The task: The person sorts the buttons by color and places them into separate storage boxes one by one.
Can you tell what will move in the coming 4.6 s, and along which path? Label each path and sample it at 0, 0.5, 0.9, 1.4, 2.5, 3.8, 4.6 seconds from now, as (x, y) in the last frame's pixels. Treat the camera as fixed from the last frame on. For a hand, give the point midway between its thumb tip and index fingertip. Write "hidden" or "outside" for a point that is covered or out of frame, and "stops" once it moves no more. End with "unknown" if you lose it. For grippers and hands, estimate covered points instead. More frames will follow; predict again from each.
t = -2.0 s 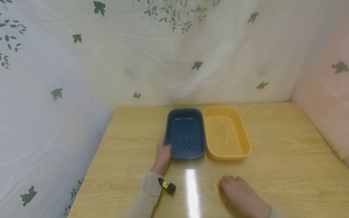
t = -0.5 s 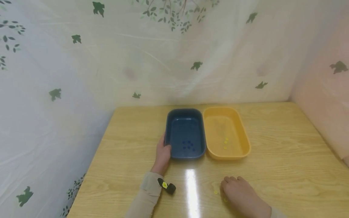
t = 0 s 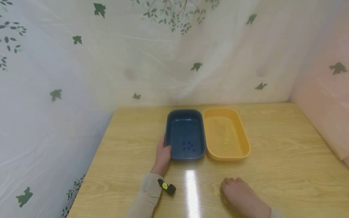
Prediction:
right hand: (227, 195) (227, 194) (227, 194) (227, 196) (235, 160) (229, 141) (225, 140)

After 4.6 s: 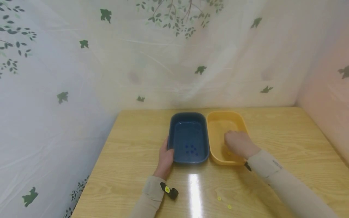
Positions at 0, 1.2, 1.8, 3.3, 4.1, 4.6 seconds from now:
right hand: (229, 143) (230, 144) (231, 143) (232, 170) (221, 199) (222, 198)

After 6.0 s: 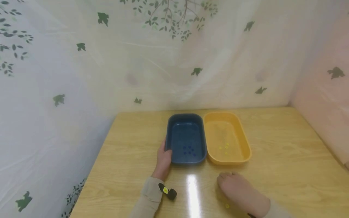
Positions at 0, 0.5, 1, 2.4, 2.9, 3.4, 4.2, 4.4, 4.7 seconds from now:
right hand: (223, 187) (233, 161) (237, 148) (235, 146) (235, 146) (236, 146) (242, 143) (242, 144) unknown

